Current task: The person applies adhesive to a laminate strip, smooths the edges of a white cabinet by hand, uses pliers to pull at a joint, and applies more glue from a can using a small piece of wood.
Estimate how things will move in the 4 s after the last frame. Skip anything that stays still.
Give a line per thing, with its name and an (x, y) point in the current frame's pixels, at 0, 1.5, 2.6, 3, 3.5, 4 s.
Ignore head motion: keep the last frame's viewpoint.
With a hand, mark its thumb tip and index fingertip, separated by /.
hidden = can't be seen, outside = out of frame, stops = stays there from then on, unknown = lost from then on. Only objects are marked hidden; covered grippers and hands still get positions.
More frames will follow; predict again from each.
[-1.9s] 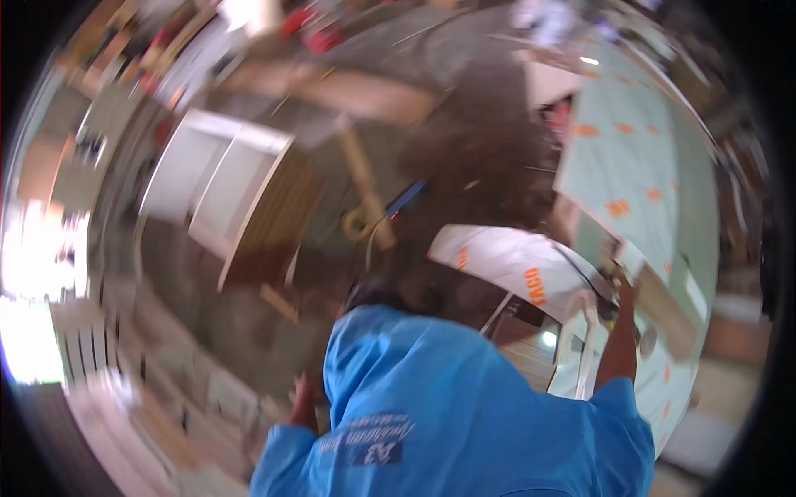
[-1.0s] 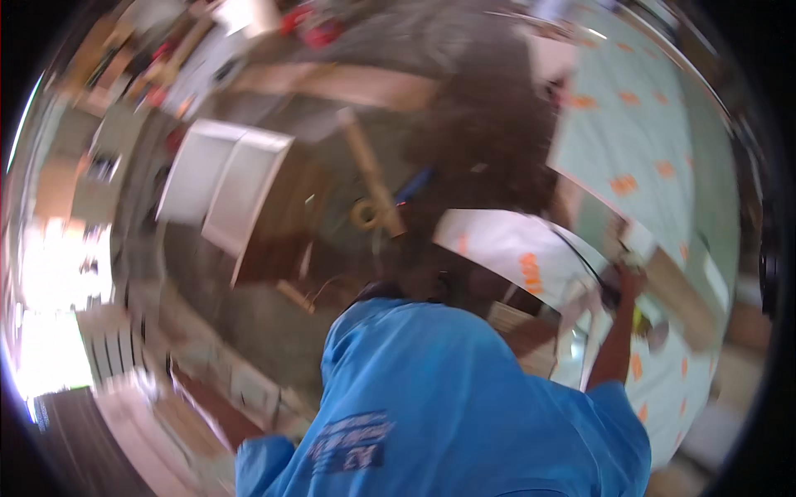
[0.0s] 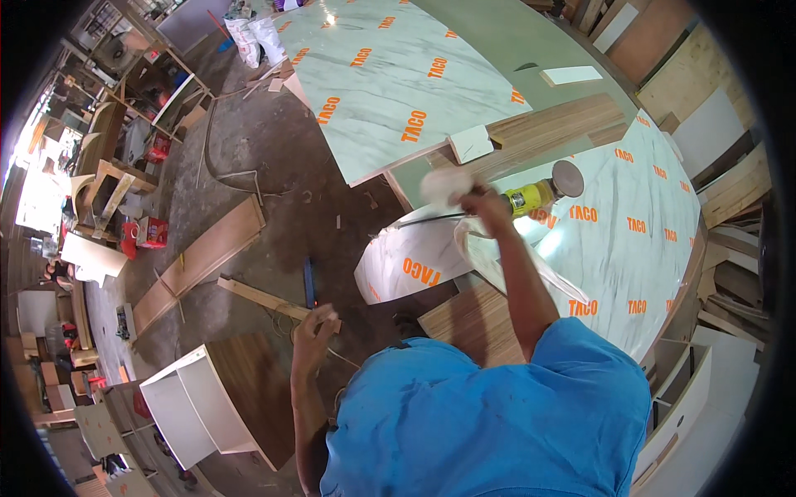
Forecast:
round white sanding disc block: (445, 185) (282, 429) hidden hidden hidden hidden
square white wooden block: (470, 144) (270, 424) outside outside outside outside
left hand: (333, 316)/(330, 309) (280, 437)/(275, 427) outside outside outside outside
right hand: (457, 198)/(460, 193) (283, 375)/(276, 371) outside outside outside outside

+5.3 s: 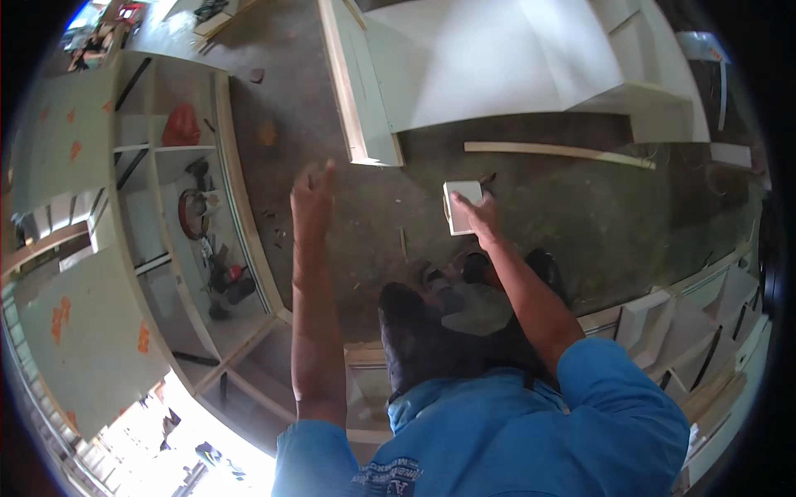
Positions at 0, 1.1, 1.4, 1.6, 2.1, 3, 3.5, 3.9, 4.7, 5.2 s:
round white sanding disc block: hidden hidden hidden hidden (445, 166) (417, 159) (413, 150) (408, 152) (406, 144) (406, 137)
square white wooden block: (464, 207) (407, 149) (401, 144) (414, 155) (440, 157) (434, 160) stops
left hand: (332, 164)/(323, 169) (372, 103)/(349, 94) (367, 102)/(348, 93) (373, 99)/(355, 87) unknown
right hand: (455, 197)/(467, 198) (405, 150)/(423, 149) (402, 143)/(421, 142) (414, 152)/(429, 152) (448, 154)/(454, 158) (412, 157)/(420, 151) (405, 151)/(417, 147) (406, 150)/(417, 144) (402, 143)/(412, 143) (402, 138)/(412, 138)

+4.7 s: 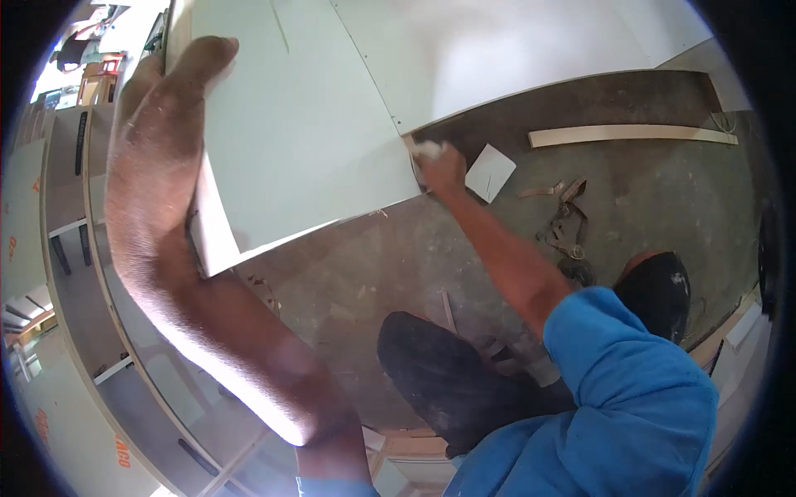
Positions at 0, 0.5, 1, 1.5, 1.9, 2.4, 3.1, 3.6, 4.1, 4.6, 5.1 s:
round white sanding disc block: (425, 153) (423, 140) (439, 188) (440, 179) (434, 182) (425, 140) (424, 145) (438, 160) (439, 189) (436, 174) (430, 153)
left hand: (231, 32)/(218, 48) (241, 31)/(228, 43) (241, 43)/(223, 52) (254, 39)/(229, 48) (244, 37)/(219, 45) (253, 26)/(227, 34) unknown
right hand: (419, 152)/(436, 148) (416, 143)/(433, 140) (428, 180)/(451, 170) (431, 179)/(451, 170) (426, 174)/(441, 170) (422, 150)/(437, 146) (415, 139)/(433, 144) (427, 164)/(442, 159) (426, 178)/(442, 173) (430, 178)/(446, 172) (422, 152)/(437, 145)

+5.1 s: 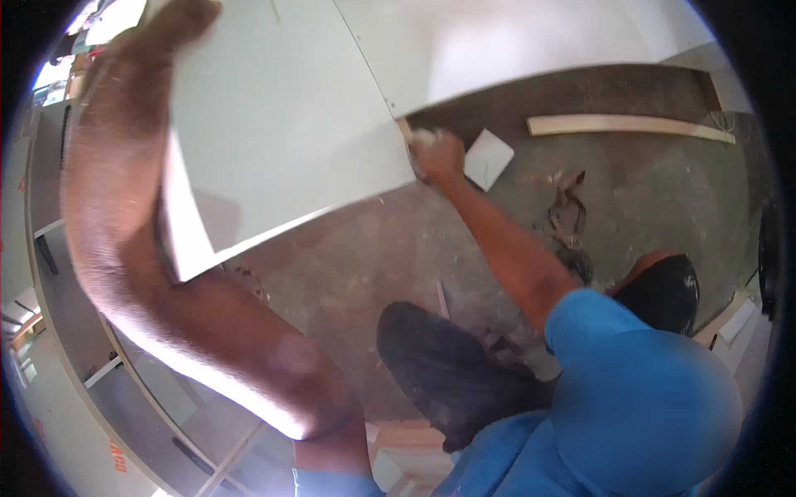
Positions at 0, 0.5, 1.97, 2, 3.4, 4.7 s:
round white sanding disc block: (422, 140) (407, 133) (520, 163) (535, 154) (693, 133) (725, 144)
right hand: (413, 139)/(429, 133) (401, 127)/(420, 133) (523, 158)/(537, 154) (543, 154)/(556, 149) (744, 159)/(730, 128) (737, 146)/(735, 135)

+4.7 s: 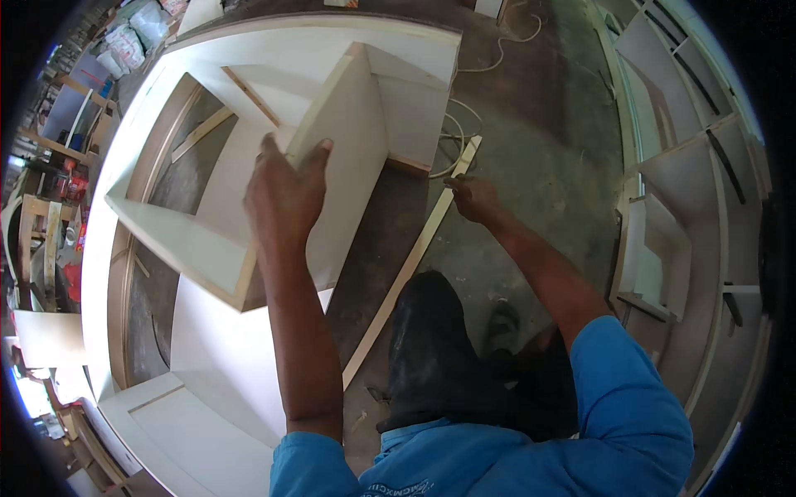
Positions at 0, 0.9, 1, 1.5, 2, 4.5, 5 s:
round white sanding disc block: (458, 181) (431, 179) (428, 179) (533, 252) stops
left hand: (322, 147)/(276, 144) (303, 149)/(257, 155) (285, 159)/(248, 170) (309, 152)/(250, 138) (301, 139)/(246, 127) (302, 155)/(282, 155) (300, 156)/(280, 168)
right hand: (456, 193)/(446, 183) (419, 187)/(408, 173) (426, 194)/(414, 181) (528, 264)/(531, 259) (515, 408)/(516, 410) unknown

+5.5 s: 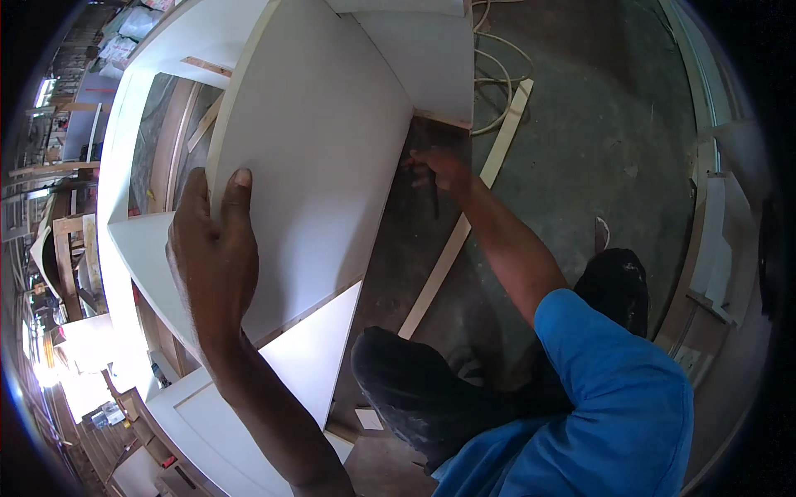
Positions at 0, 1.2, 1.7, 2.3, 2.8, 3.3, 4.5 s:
dark metal pliers: (427, 181) (445, 143) (451, 141) (444, 143) (424, 134) (445, 140) (428, 133)
left hand: (240, 167)/(230, 187) (243, 163)/(228, 169) (241, 165)/(216, 170) (244, 170)/(191, 181) (244, 169)/(198, 176) (242, 169)/(196, 176) (239, 169)/(187, 181)
right hand: (412, 149)/(409, 152) (430, 140)/(426, 150) (429, 137)/(428, 146) (427, 141)/(425, 141) (423, 137)/(420, 137) (426, 136)/(422, 137) (415, 132)/(415, 142)

